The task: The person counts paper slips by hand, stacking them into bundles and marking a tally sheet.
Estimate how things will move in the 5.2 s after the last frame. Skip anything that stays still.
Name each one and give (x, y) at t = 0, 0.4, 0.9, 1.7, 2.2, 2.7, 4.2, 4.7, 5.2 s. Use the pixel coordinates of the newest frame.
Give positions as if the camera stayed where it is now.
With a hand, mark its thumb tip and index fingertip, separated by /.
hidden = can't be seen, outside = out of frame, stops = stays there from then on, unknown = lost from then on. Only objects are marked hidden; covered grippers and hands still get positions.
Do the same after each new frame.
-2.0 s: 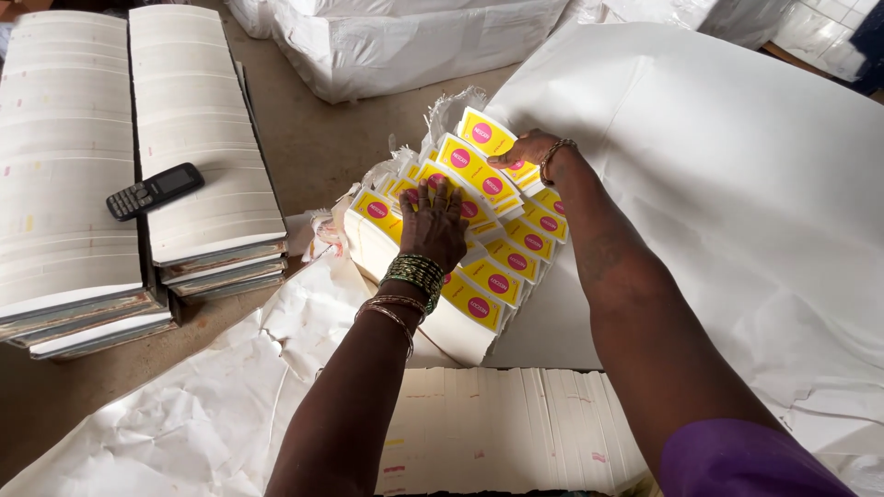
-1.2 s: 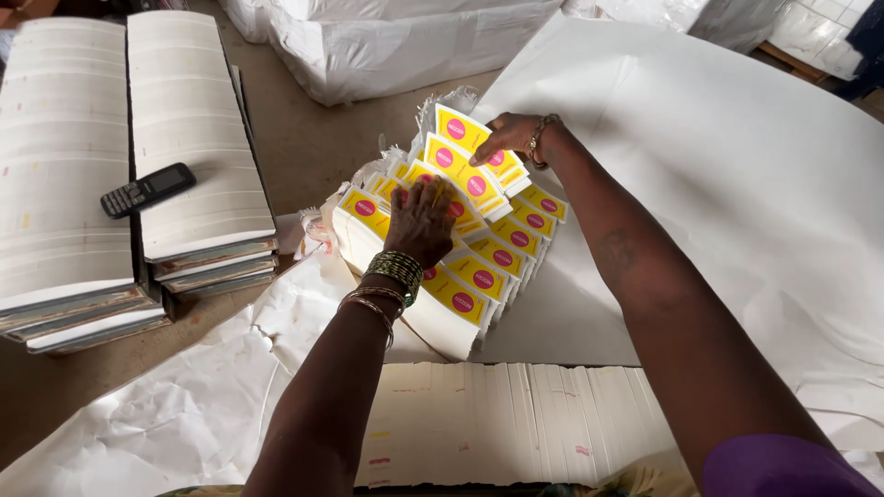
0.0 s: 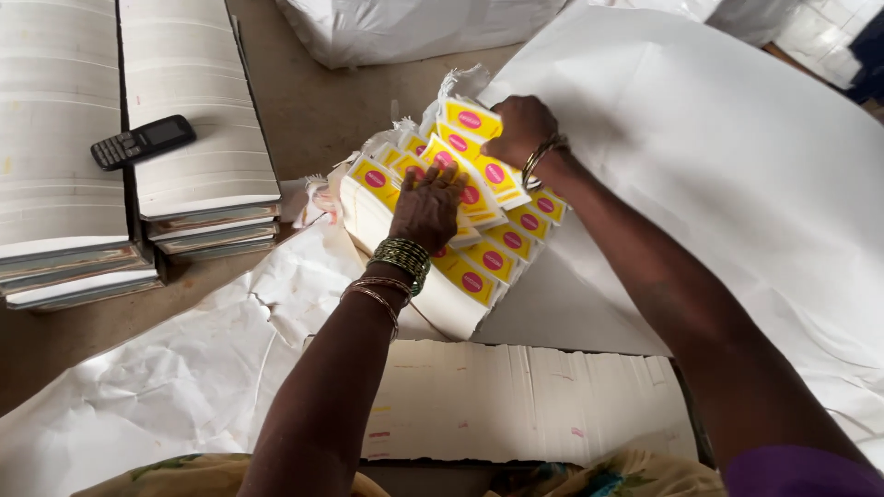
thick bunch of yellow printed paper slips: (486, 135) (539, 141) (535, 142) (549, 398) outside outside outside outside outside
left hand: (461, 200)/(467, 176) (455, 199)/(467, 179) (450, 202)/(463, 178) (452, 371)/(512, 386) (466, 490)/(468, 468) outside outside outside outside
right hand: (488, 159)/(499, 133) (522, 144)/(520, 138) (519, 148)/(531, 144) (580, 399)/(566, 368) (505, 490)/(492, 468) outside outside outside/(490, 496) outside

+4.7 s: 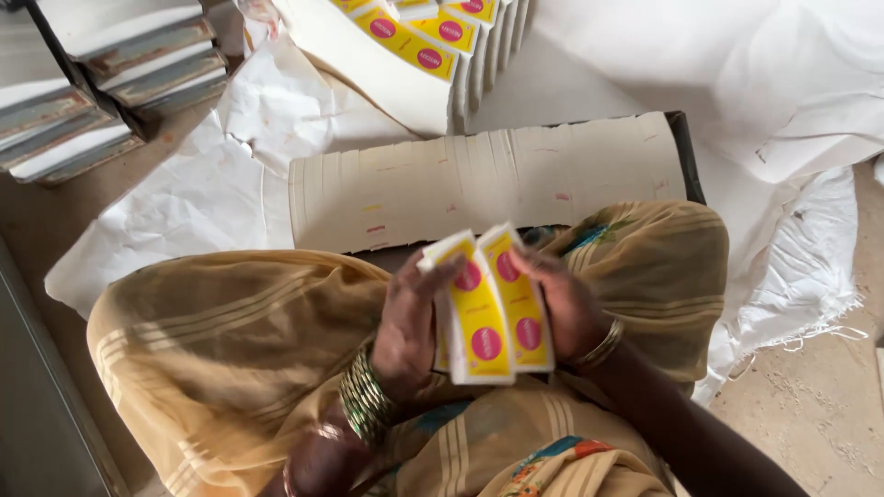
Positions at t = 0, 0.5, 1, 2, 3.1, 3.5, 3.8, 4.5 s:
thick bunch of yellow printed paper slips: (492, 304) (477, 312) (483, 282) (475, 262) (686, 265) (696, 268) (694, 275) (708, 263)
left hand: (457, 264)/(476, 257) (468, 295)/(460, 283) (475, 295)/(457, 262) (417, 225)/(419, 214) (634, 268)/(656, 225) (655, 272)/(704, 194) (654, 267)/(682, 235) (638, 265)/(681, 220)
right hand: (516, 249)/(483, 256) (498, 313)/(484, 296) (500, 305)/(513, 263) (518, 251)/(500, 218) (695, 298)/(722, 254) (677, 299)/(718, 257) (688, 313)/(726, 265) (786, 324)/(788, 252)

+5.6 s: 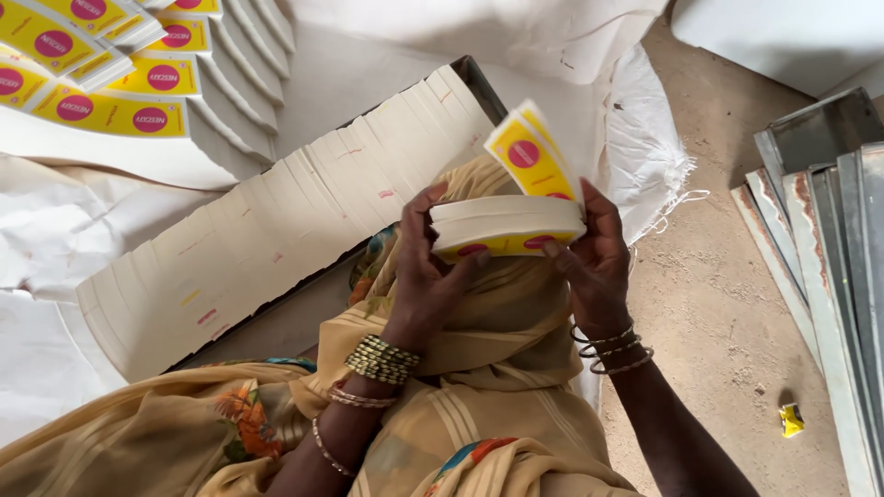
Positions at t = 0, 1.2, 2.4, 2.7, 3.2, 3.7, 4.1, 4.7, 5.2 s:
thick bunch of yellow printed paper slips: (507, 224) (510, 236) (503, 230) (503, 236) (505, 230) (510, 231) (502, 226) (505, 252) (504, 241)
left hand: (487, 255)/(450, 189) (490, 261)/(438, 177) (481, 260)/(455, 216) (480, 265)/(466, 221) (463, 262)/(476, 205) (482, 259)/(449, 203) (489, 263)/(433, 193) (466, 277)/(471, 220) (466, 266)/(473, 224)
right hand: (547, 245)/(583, 180) (524, 262)/(559, 207) (622, 249)/(609, 166) (527, 251)/(591, 155) (511, 255)/(527, 177) (533, 253)/(582, 182) (540, 273)/(577, 175) (518, 282)/(538, 196) (536, 272)/(530, 207)

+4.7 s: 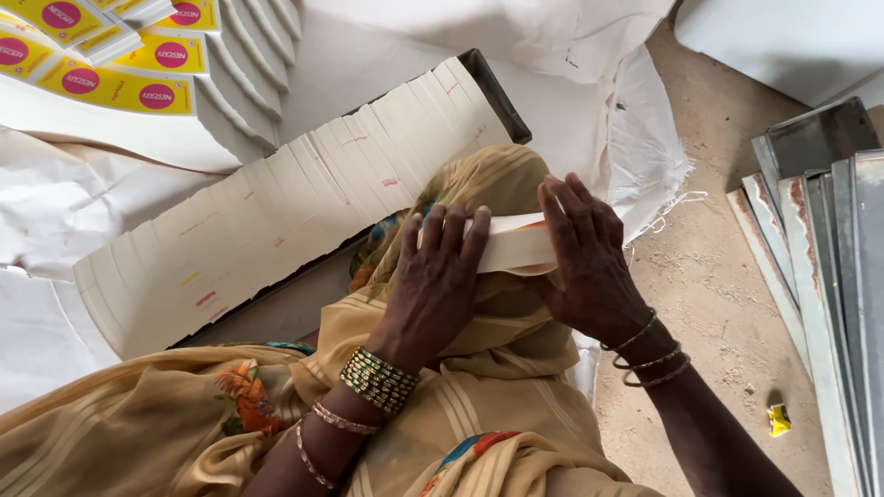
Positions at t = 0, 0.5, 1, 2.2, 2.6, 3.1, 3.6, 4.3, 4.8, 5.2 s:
thick bunch of yellow printed paper slips: (510, 243) (509, 233) (511, 227) (518, 214) (499, 223) (547, 222) (511, 228) (504, 246) (529, 72) (491, 102)
left hand: (469, 267)/(478, 210) (471, 256)/(480, 213) (463, 252)/(475, 215) (483, 244)/(463, 189) (468, 244)/(462, 198) (543, 258)/(550, 199) (466, 251)/(457, 210) (470, 266)/(463, 217) (331, 210)/(262, 113) (198, 301)/(152, 250)
right hand: (521, 274)/(546, 187) (539, 265)/(537, 199) (533, 251)/(530, 189) (548, 239)/(562, 159) (534, 248)/(535, 180) (548, 258)/(564, 197) (541, 249)/(551, 198) (518, 289)/(512, 199) (528, 98)/(554, 76) (491, 128)/(515, 106)

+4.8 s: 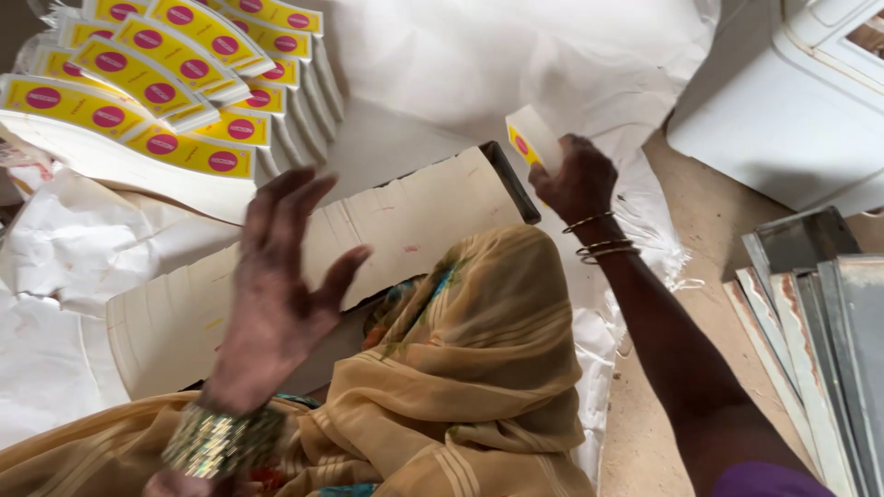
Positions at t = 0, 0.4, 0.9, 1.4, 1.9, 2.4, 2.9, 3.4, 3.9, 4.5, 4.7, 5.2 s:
thick bunch of yellow printed paper slips: (536, 146) (501, 169) (507, 182) (506, 183) (498, 182) (498, 182) hidden hidden hidden hidden hidden hidden
thin bunch of yellow printed paper slips: hidden hidden hidden (524, 174) (577, 147) (579, 248) stops
left hand: (370, 253)/(329, 171) (235, 330)/(204, 280) (237, 330)/(210, 287) (243, 333)/(221, 294) (249, 334)/(226, 298) (254, 330)/(236, 297) (208, 359)/(178, 331) outside outside unknown
right hand: (535, 167)/(558, 151) (500, 191)/(522, 173) (506, 180)/(517, 180) (530, 177)/(523, 173) (584, 157)/(598, 162) (547, 184)/(563, 153) (476, 177)/(473, 141) (500, 146)/(504, 145) (442, 280)/(487, 279) (370, 298)/(398, 279) (380, 341)/(391, 323) (499, 157)/(530, 150)

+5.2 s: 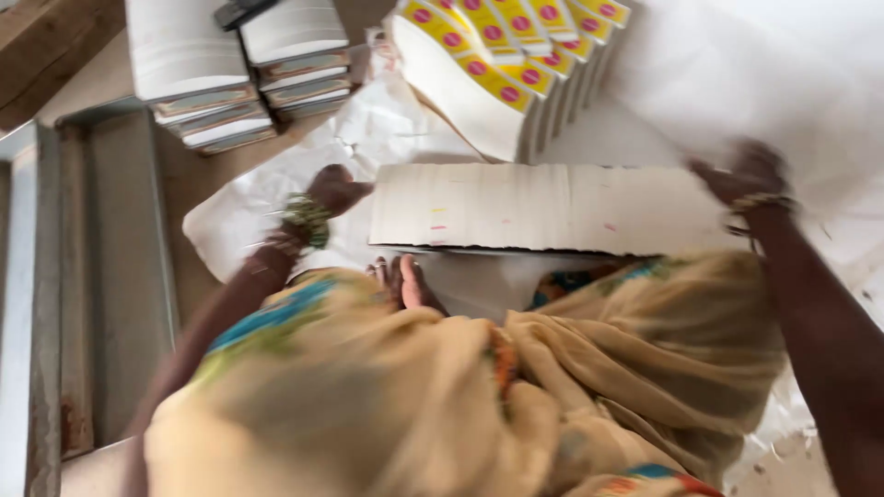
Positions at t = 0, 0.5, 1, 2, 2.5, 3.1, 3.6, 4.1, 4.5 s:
long metal tray packed with paper slips: (552, 210) (550, 211) (440, 166) (448, 180) (422, 187) (420, 188) (406, 191) (384, 202) (420, 186)
left hand: (368, 193)/(358, 198) (402, 194)/(368, 195) (243, 183)/(219, 174) (293, 209)/(242, 191) (282, 211)/(217, 200) (278, 183)/(227, 176) (327, 157)/(291, 122) (252, 217)/(236, 180) (312, 189)/(301, 153)
right hand: (694, 170)/(730, 179) (715, 185)/(737, 208) (610, 164)/(631, 162) (588, 186)/(620, 171) (571, 179)/(601, 170) (564, 175)/(596, 174) (482, 172)/(481, 161) (413, 176)/(423, 166) (439, 164)/(443, 137)

